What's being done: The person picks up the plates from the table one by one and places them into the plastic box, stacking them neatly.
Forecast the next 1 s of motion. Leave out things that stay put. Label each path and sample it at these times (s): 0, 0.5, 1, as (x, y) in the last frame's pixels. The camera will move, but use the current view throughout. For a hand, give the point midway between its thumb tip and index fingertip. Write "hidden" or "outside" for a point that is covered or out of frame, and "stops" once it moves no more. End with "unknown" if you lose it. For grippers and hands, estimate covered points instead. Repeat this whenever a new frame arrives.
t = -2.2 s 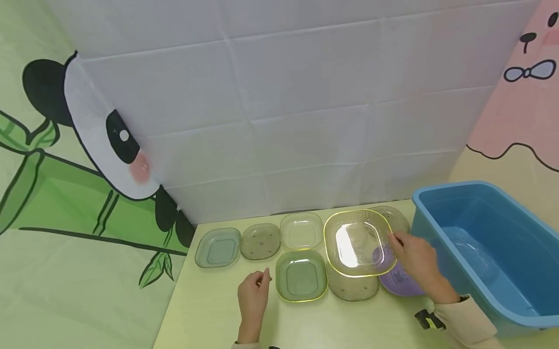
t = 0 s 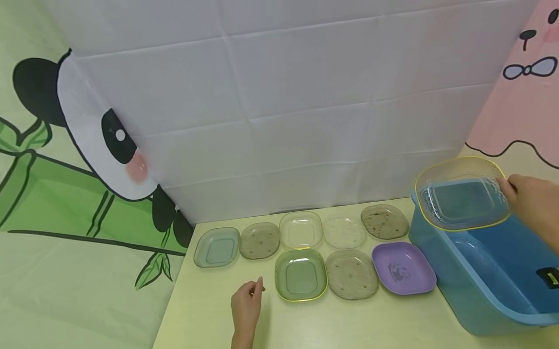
clear yellow-rimmed square plate: (463, 194) (474, 207) (485, 218)

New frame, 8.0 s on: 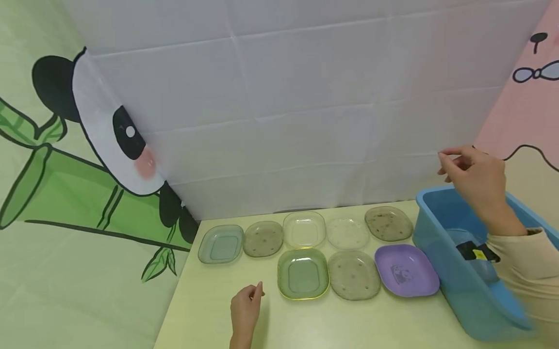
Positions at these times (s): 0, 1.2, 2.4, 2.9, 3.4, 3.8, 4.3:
left hand: (255, 288) (266, 293) (262, 272) (270, 282) (273, 284) stops
right hand: (432, 156) (368, 261) (371, 262) (368, 263) stops

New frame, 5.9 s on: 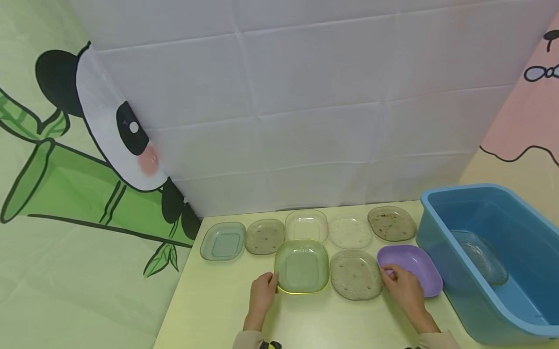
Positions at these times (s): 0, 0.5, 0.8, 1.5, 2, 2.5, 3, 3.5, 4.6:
green gold-rimmed square plate: (302, 267) (308, 248) (319, 241) (338, 251) (339, 254) (339, 256) (338, 255) (336, 251) (367, 202)
left hand: (270, 278) (274, 263) (283, 258) (300, 265) (303, 268) (303, 271) (302, 269) (301, 266) (297, 271)
right hand: (372, 268) (372, 267) (372, 266) (369, 248) (363, 256) (361, 260) (361, 260) (360, 254) (399, 211)

